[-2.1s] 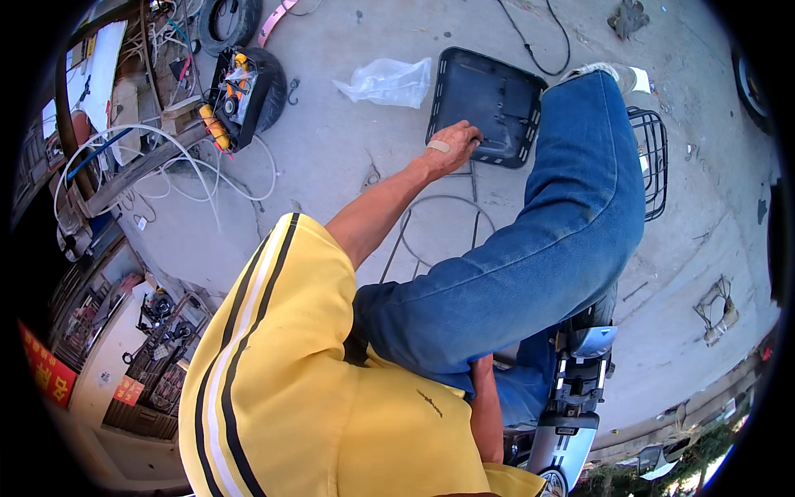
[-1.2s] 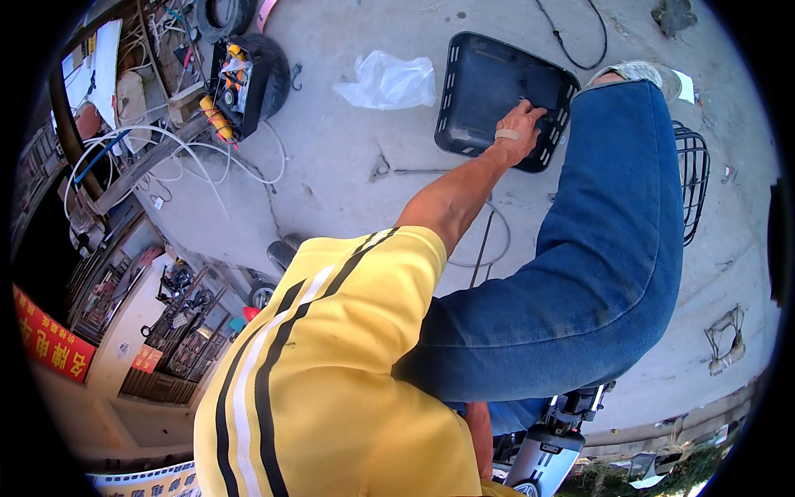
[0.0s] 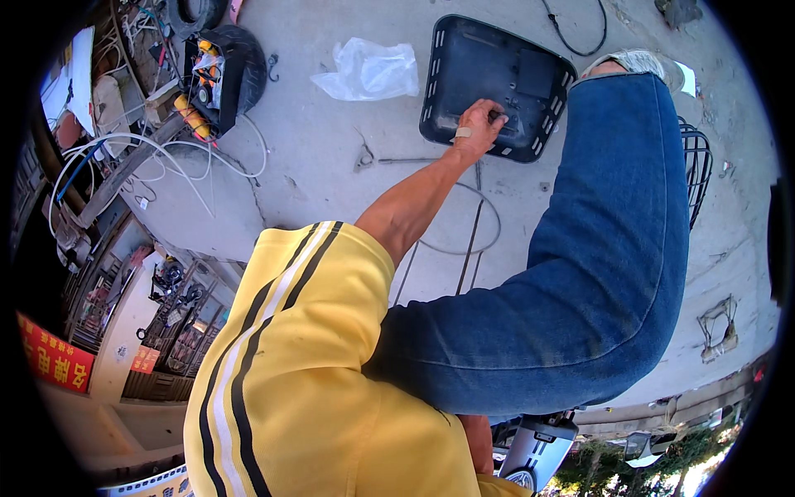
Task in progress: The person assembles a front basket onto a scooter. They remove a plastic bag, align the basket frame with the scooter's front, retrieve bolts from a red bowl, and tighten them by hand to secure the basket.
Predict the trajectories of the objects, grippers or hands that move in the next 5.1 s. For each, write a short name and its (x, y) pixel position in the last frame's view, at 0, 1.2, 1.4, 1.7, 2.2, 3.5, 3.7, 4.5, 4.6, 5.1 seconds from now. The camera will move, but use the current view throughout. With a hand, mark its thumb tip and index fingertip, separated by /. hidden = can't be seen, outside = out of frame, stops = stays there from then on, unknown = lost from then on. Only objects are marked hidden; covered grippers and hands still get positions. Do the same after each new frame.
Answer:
black wire basket with lid: (697, 171) (697, 171) (697, 171) (697, 171) (697, 171) (697, 171) (649, 191) (692, 336) (684, 377) (637, 451)
left hand: (503, 119)/(500, 110) (484, 106)/(491, 105) (479, 107)/(496, 111) (477, 102)/(500, 113) (474, 118)/(476, 116) (417, 134)/(426, 143) (411, 132)/(419, 140) (476, 42)/(512, 42) (564, 67)/(582, 63) (679, 299)/(670, 233)
right hand: (463, 347)/(477, 340) (464, 346)/(478, 337) (465, 346)/(479, 337) (464, 346)/(479, 336) (463, 345)/(478, 335) (566, 187)/(628, 182) (574, 191)/(614, 189) (673, 428)/(681, 424) (649, 477)/(667, 467) outside

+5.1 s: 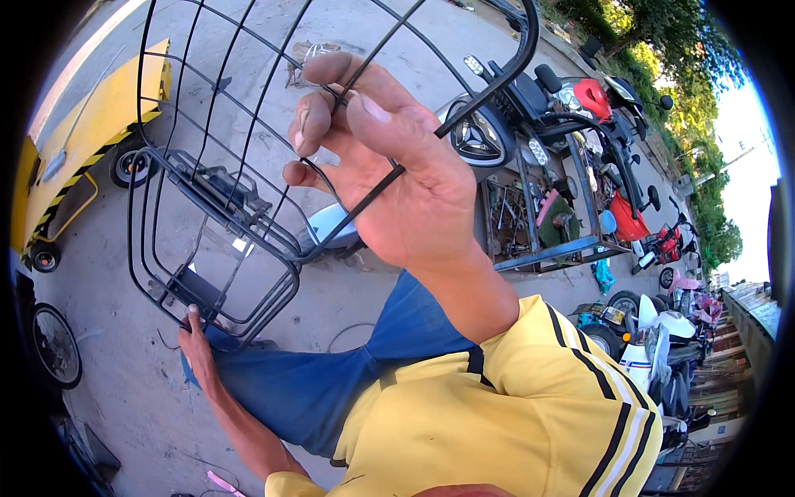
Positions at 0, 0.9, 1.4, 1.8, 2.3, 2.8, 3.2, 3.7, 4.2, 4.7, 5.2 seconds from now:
black wire basket with lid: (242, 186) (337, 201) (360, 218) (377, 218) (382, 213) (381, 217) (380, 203) (366, 203) (350, 196) (337, 218) (338, 211)
left hand: (189, 309)/(194, 317) (219, 303)/(212, 313) (269, 291)/(261, 306) (304, 280)/(292, 295) (321, 274)/(310, 296) (279, 305)/(288, 301) (255, 289)/(266, 284) (304, 276)/(307, 277) (348, 274)/(340, 275) (349, 258)/(348, 258) (317, 227)/(347, 228)
right hand: (366, 104)/(315, 74) (536, 187)/(522, 150) (507, 190)/(497, 161) (509, 186)/(496, 163) (525, 173)/(508, 154) (519, 178)/(502, 157) (487, 177)/(478, 158) (472, 196)/(473, 179) (524, 224)/(522, 215) (425, 257)/(425, 236) (400, 237)/(406, 220)

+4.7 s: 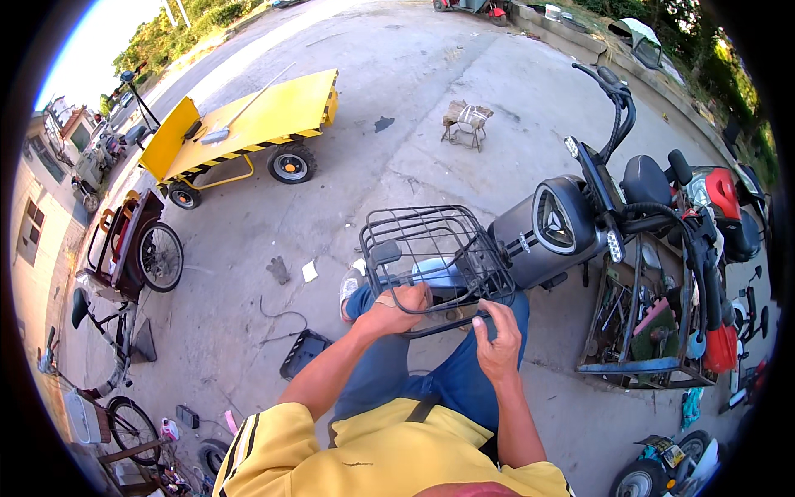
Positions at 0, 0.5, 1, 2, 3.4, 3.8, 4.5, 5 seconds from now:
metal tool cart: (646, 311) (646, 311) (646, 311) (646, 311) (672, 325) (666, 318) (650, 342) (644, 352)
left hand: (423, 300)/(425, 301) (404, 265)/(429, 275) (399, 266)/(432, 271) (411, 300)/(432, 273) (394, 283)/(403, 279) (384, 270)/(386, 269) (385, 276)/(381, 277) (388, 281)/(390, 281)
right hand: (483, 321)/(488, 303) (466, 296)/(476, 284) (469, 293)/(479, 281) (473, 293)/(482, 281) (646, 361)/(647, 367) (665, 358)/(659, 363) (661, 354)/(663, 359) (653, 391)/(655, 394)

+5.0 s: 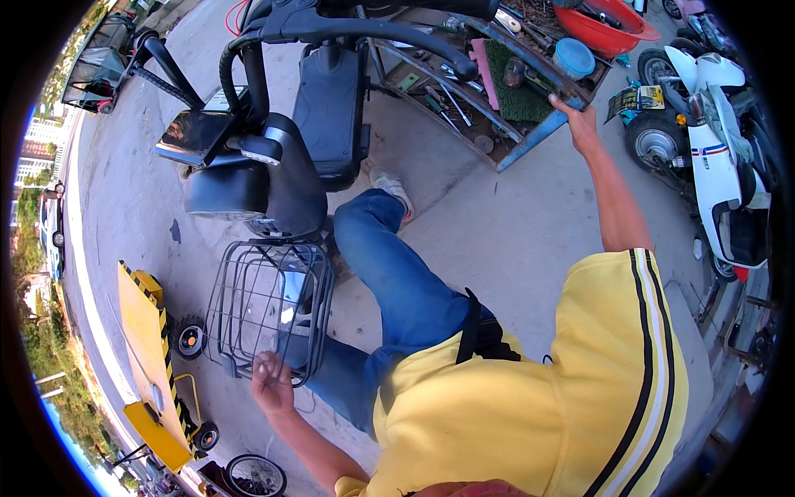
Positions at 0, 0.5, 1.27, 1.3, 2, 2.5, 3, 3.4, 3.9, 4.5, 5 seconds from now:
metal tool cart: (497, 81) (480, 62) (487, 54) stops
left hand: (261, 368)/(264, 363) (262, 356)/(263, 342) (264, 344)/(268, 331) (265, 343)/(269, 330) (269, 343)/(273, 331) (272, 346)/(273, 331) (266, 348)/(268, 341) (263, 347)/(267, 335) (263, 347)/(267, 335) (268, 347)/(271, 332) (267, 351)/(270, 338)
right hand: (552, 97)/(559, 93) (555, 99)/(563, 91) (607, 100)/(625, 103) (616, 96)/(637, 101) (536, 36)/(551, 8) (583, 46)/(591, 45) (621, 37)/(618, 32) (622, 37)/(619, 35) outside (635, 46)/(628, 31) (627, 48)/(624, 43)

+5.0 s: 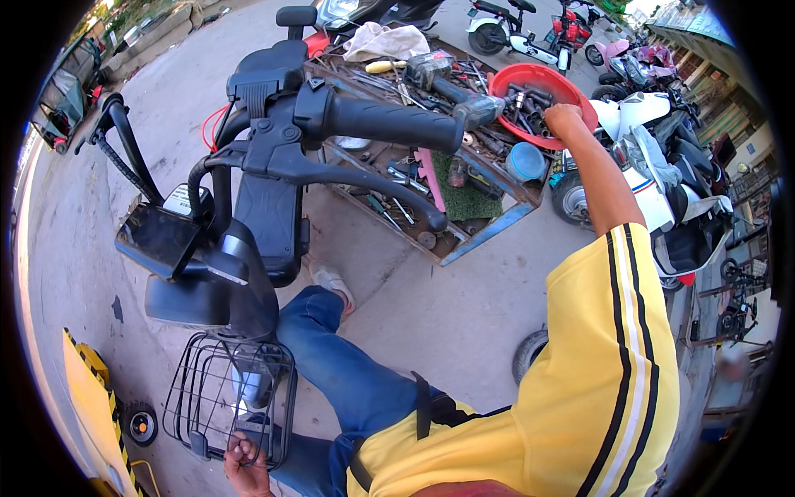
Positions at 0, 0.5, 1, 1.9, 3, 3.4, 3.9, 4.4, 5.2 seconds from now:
metal socket: hidden (549, 95) (529, 89) hidden hidden hidden hidden hidden hidden
right hand: (556, 126)/(553, 121) (545, 98)/(545, 91) (536, 89)/(537, 81) (557, 98)/(553, 91) (532, 125)/(535, 117) (551, 114)/(551, 103) (539, 110)/(544, 105) (544, 110)/(546, 106) (541, 96)/(541, 84)

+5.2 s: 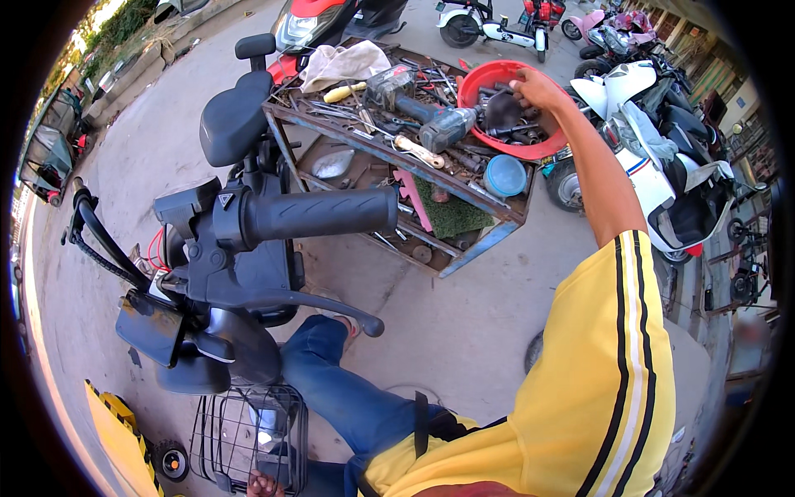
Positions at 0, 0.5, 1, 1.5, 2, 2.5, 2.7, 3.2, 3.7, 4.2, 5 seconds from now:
metal socket: hidden hidden (515, 122) (509, 103) stops
right hand: (517, 93)/(516, 80) (515, 133)/(523, 123) (516, 136)/(513, 117) (511, 108)/(512, 96) (535, 113)/(526, 106) (539, 115)/(531, 110) (540, 135)/(536, 131) (538, 135)/(535, 131) (556, 118)/(550, 104) (555, 110)/(547, 93) (534, 143)/(531, 129)

